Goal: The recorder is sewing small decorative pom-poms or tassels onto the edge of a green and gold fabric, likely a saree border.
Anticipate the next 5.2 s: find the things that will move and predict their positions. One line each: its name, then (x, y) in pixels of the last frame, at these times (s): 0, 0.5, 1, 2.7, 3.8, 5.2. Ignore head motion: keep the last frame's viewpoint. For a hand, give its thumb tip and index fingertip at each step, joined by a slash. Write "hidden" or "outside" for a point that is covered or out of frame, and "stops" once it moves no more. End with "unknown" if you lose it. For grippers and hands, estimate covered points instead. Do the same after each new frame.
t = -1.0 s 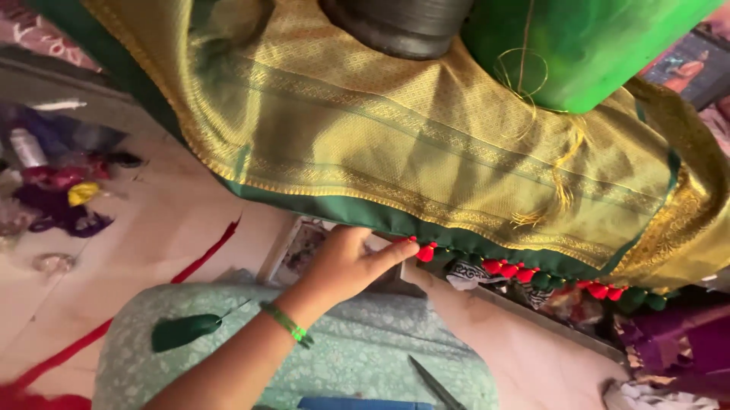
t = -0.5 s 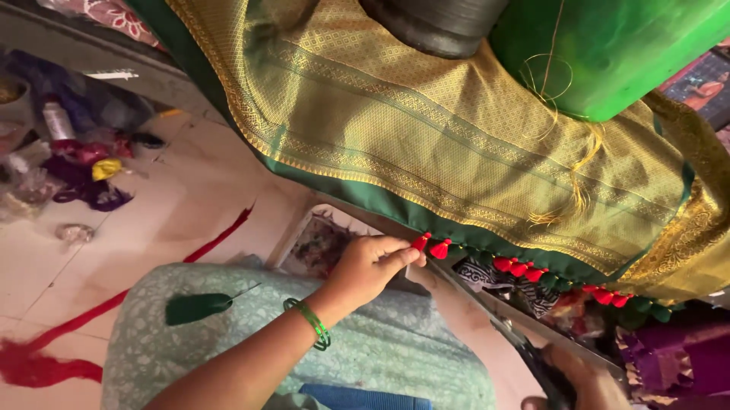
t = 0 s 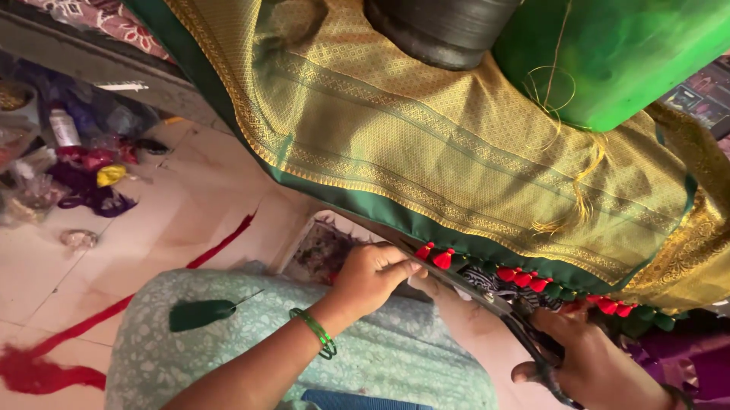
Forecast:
black-handled metal scissors: (498, 305) (484, 326) (476, 341) (433, 369) (440, 371) (379, 336)
long red thread bundle: (105, 314) (105, 314) (105, 314) (105, 314) (105, 314) (176, 247)
left hand: (415, 265)/(421, 269) (394, 257)/(389, 230) (422, 230)/(428, 228) (441, 262)/(445, 252) (452, 273)/(450, 282) (151, 247)/(139, 224)
right hand: (520, 375)/(537, 336) (513, 392)/(528, 366) (510, 402)/(521, 388) outside/(451, 397) outside/(466, 400) (439, 388)/(439, 362)

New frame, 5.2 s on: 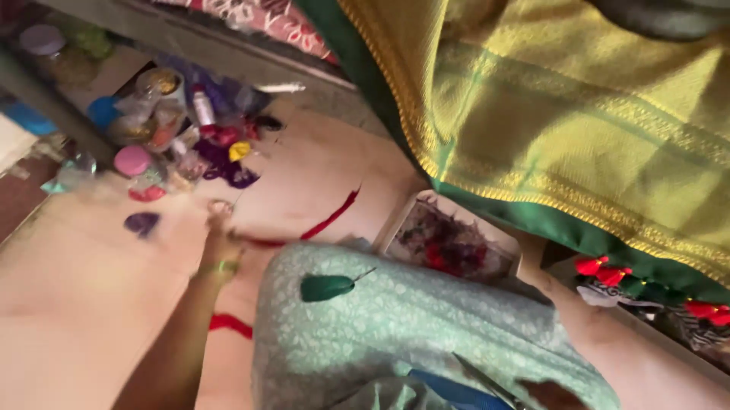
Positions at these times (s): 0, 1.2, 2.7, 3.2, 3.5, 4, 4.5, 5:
black-handled metal scissors: (504, 396) (504, 396) (504, 396) outside outside outside outside outside
long red thread bundle: (260, 243) (393, 346) (412, 369) (413, 340) (437, 347) (469, 339) (533, 333) (462, 361)
right hand: outside/(529, 398) (464, 367)/(461, 372) unknown

